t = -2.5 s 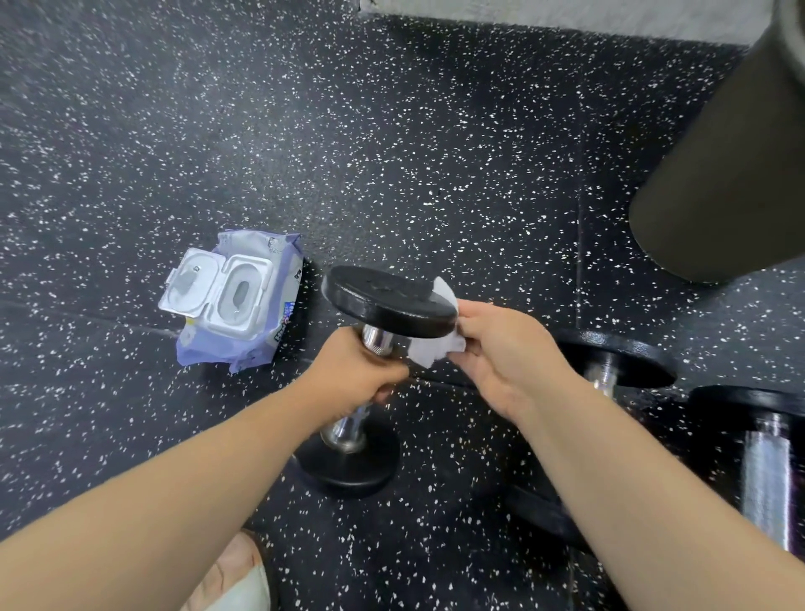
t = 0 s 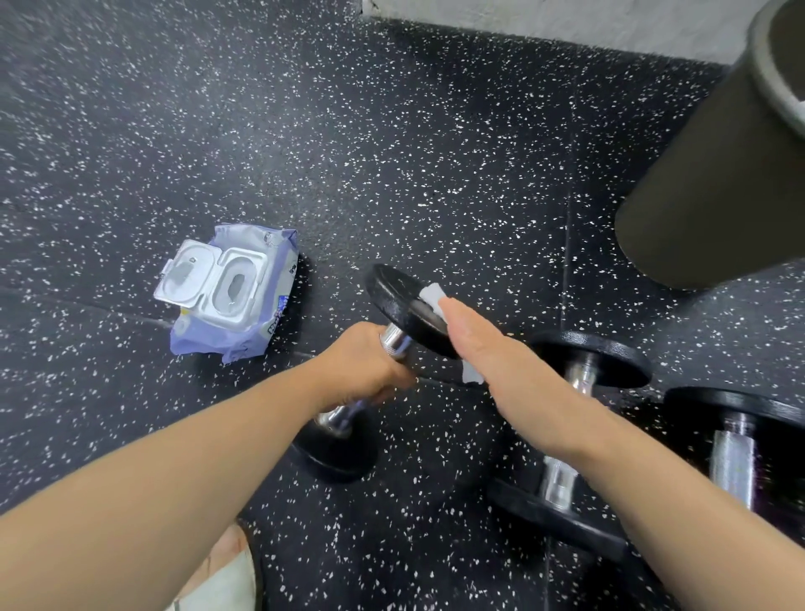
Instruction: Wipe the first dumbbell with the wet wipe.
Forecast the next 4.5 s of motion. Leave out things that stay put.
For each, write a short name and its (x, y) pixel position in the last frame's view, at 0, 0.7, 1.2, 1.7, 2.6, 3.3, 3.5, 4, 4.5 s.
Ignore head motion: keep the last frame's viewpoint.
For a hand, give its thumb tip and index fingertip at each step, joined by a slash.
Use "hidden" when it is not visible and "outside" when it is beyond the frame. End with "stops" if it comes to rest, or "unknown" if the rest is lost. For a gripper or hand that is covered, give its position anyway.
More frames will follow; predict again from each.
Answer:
black dumbbell with chrome handle: (372, 373) (366, 379) (363, 392) (360, 380) (360, 372) (369, 369) (364, 373) (365, 385) (363, 383)
white wet wipe: (438, 302) (412, 291) (410, 298) (409, 305) (423, 342) (498, 317) (497, 320) (497, 336) (507, 342)
left hand: (402, 383)/(389, 371) (393, 385)/(378, 378) (398, 392)/(393, 386) (390, 383)/(384, 379) (396, 371)/(385, 373) (403, 356)/(394, 358) (397, 355)/(388, 362) (356, 360)/(348, 355) (359, 403)/(372, 394)
right hand: (431, 315)/(422, 342) (388, 330)/(397, 360) unknown

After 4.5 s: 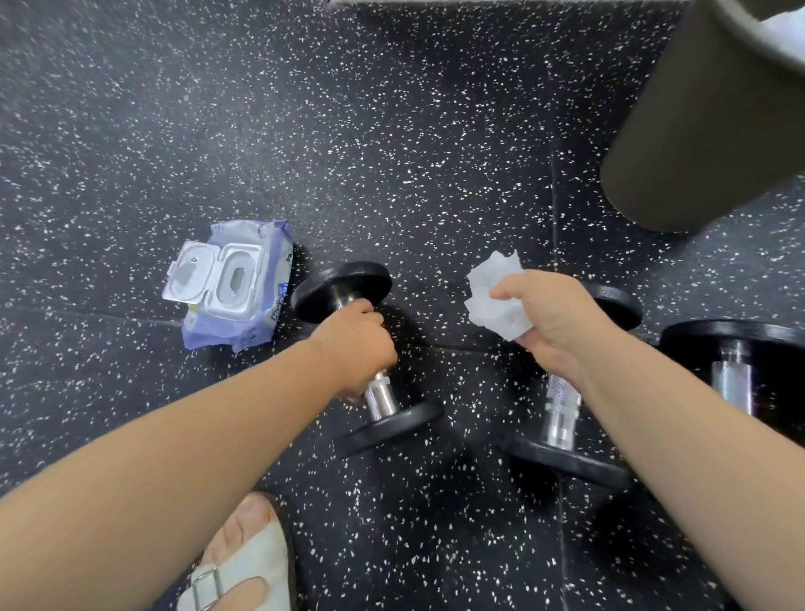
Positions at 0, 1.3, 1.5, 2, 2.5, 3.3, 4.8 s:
black dumbbell with chrome handle: (366, 357) (389, 308) (397, 319) (403, 325) (393, 323) (380, 323) (384, 349)
white wet wipe: (496, 297) (461, 291) (452, 274) (466, 250) (461, 266) (464, 286) (462, 292)
left hand: (365, 375)/(376, 366) (416, 290)/(405, 285) (421, 307)/(415, 294) (430, 323)/(420, 298) (419, 315)/(413, 292) (408, 319)/(395, 301) (421, 333)/(412, 327)
right hand: (488, 294)/(491, 278) (467, 296)/(466, 287) (453, 278)/(448, 259) (479, 237)/(436, 238) (491, 229)/(445, 237) (490, 249)/(428, 252) (491, 260)/(424, 269)

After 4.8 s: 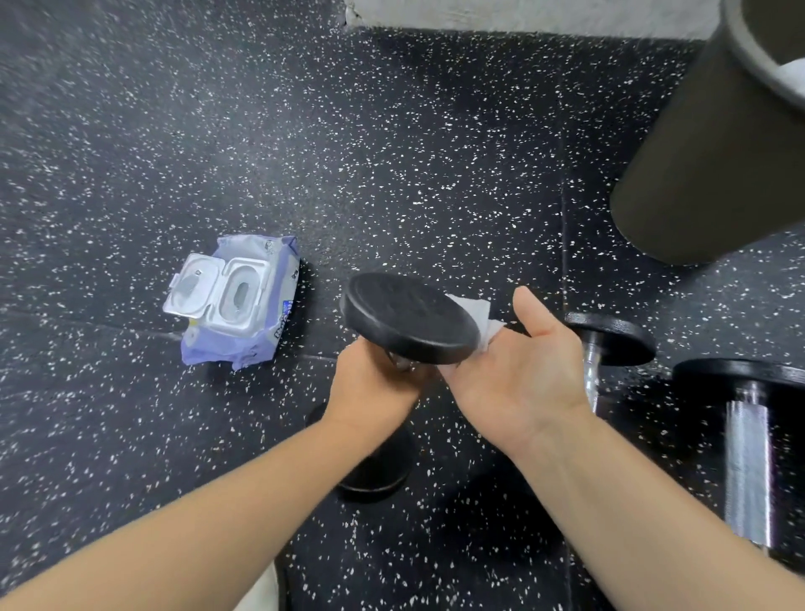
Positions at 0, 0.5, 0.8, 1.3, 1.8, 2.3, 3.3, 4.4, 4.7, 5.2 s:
black dumbbell with chrome handle: (391, 375) (405, 389) (411, 385) (398, 377) (398, 382) (399, 381) (378, 388) (403, 396) (410, 401) (414, 408)
white wet wipe: (475, 321) (494, 355) (498, 320) (488, 340) (486, 351) (476, 311) (463, 370) (503, 352) (425, 288) (420, 324)
left hand: (430, 359)/(421, 354) (434, 378)/(433, 375) (439, 383)/(431, 388) (440, 366)/(421, 349) (430, 366)/(417, 372) (433, 388)/(417, 355) (400, 369)/(399, 366) (443, 399)/(420, 391) (447, 405)/(422, 393) (451, 418)/(439, 414)
right hand: (507, 290)/(436, 295) (547, 300)/(465, 311) (541, 285)/(461, 297) (522, 286)/(444, 299) (543, 295)/(451, 309) (529, 282)/(441, 305) (527, 310)/(443, 327) (498, 350)/(470, 337) (457, 300)/(432, 296) (469, 309)/(438, 314)

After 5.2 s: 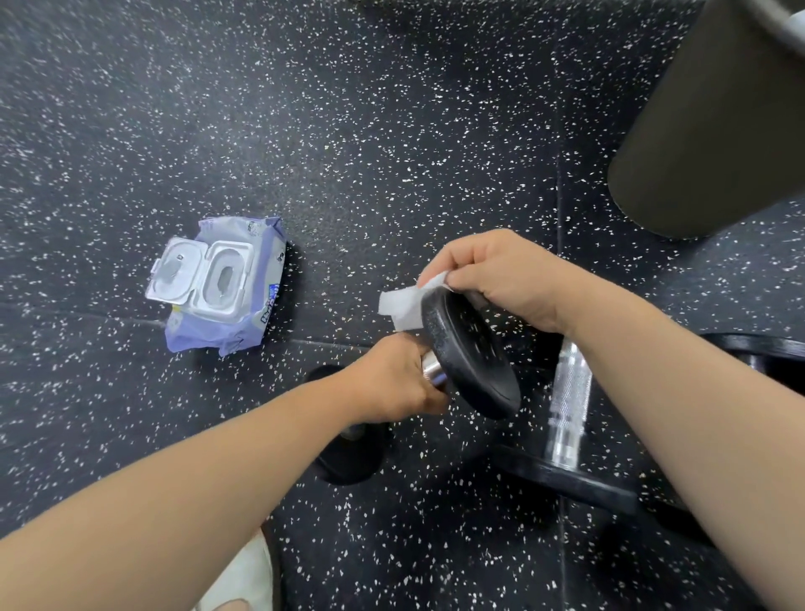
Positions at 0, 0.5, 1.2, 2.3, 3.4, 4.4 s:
black dumbbell with chrome handle: (404, 391) (403, 389) (397, 377) (372, 359) (372, 388) (368, 370)
white wet wipe: (407, 304) (421, 337) (429, 308) (420, 259) (400, 268) (458, 320)
left hand: (442, 400)/(429, 396) (441, 392)/(436, 379) (450, 370)/(439, 354) (411, 322)/(407, 334) (412, 389)/(388, 382) (405, 360)/(392, 365)
right hand: (458, 287)/(425, 293) (463, 367)/(427, 359) (475, 341)/(444, 317) (398, 311)/(441, 259) (438, 235)/(396, 288) (465, 344)/(441, 347)

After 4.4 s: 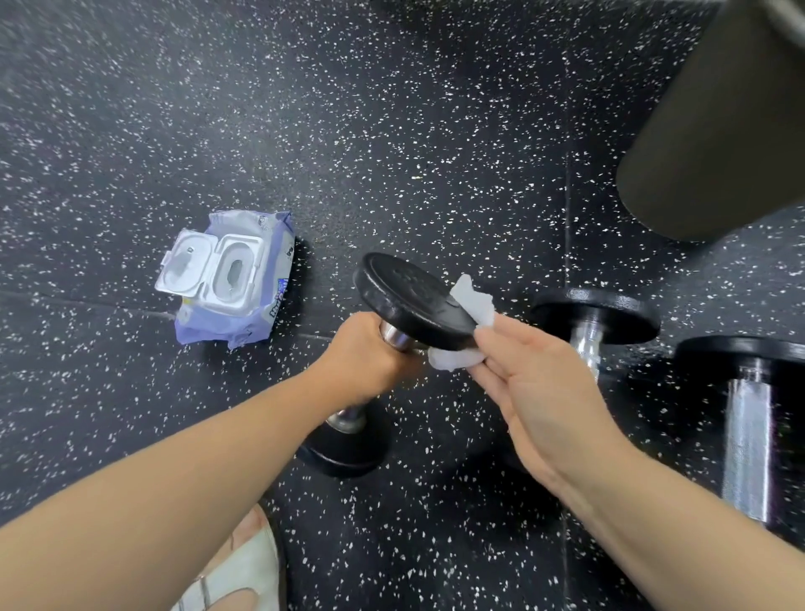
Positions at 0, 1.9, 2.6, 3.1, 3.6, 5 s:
black dumbbell with chrome handle: (377, 365) (365, 372) (363, 369) (362, 367) (365, 374) (371, 326)
white wet wipe: (468, 317) (394, 298) hidden hidden (315, 270) (401, 327)
right hand: (475, 342)/(451, 345) (366, 345)/(367, 334) unknown

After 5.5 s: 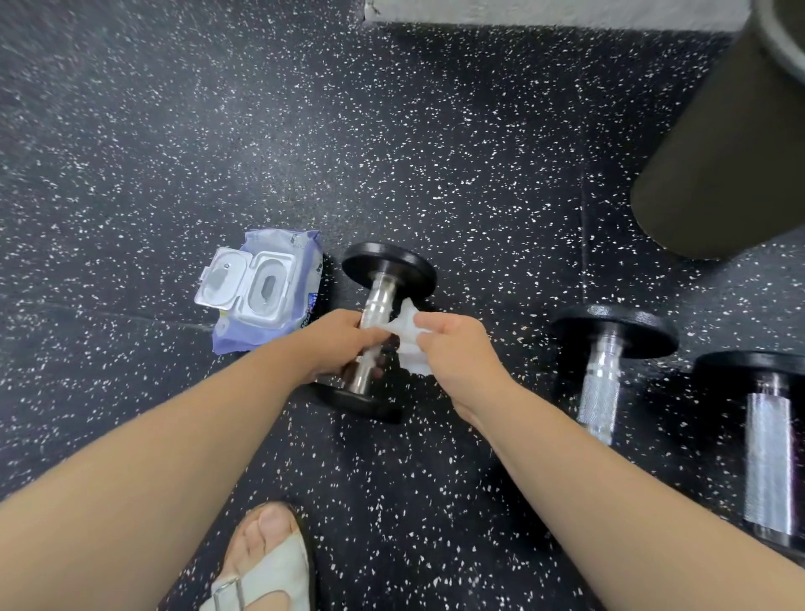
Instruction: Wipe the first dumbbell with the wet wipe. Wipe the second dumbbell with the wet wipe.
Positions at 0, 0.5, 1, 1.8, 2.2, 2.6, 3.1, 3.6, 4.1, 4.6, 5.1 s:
white wet wipe: (409, 336) (562, 337) (655, 422) (646, 417) (588, 436) (586, 368) (574, 420) (555, 432) (555, 356) (539, 414) (533, 360)
black dumbbell with chrome handle: (599, 397) (599, 397) (599, 397) (599, 397) (599, 397) (593, 403) (591, 399) (578, 394) (558, 392) (557, 388) (533, 384)
left hand: (389, 331)/(387, 341) (420, 323)/(398, 287) (538, 378)/(524, 336) (553, 441)/(546, 410) (591, 466)/(555, 418) (596, 467)/(551, 415) (588, 464)/(550, 419) (571, 463)/(543, 429) (520, 442)/(509, 418) (550, 472)/(513, 418) (500, 461)/(492, 408)
right hand: (424, 338)/(418, 312) (596, 344)/(566, 295) (685, 430)/(651, 390) (674, 391)/(642, 389) (579, 419)/(584, 439) (588, 336)/(586, 353) (564, 396)/(567, 402) (544, 425)/(574, 414) (535, 334)/(535, 338) (527, 441)/(528, 433) (531, 353)/(514, 338)

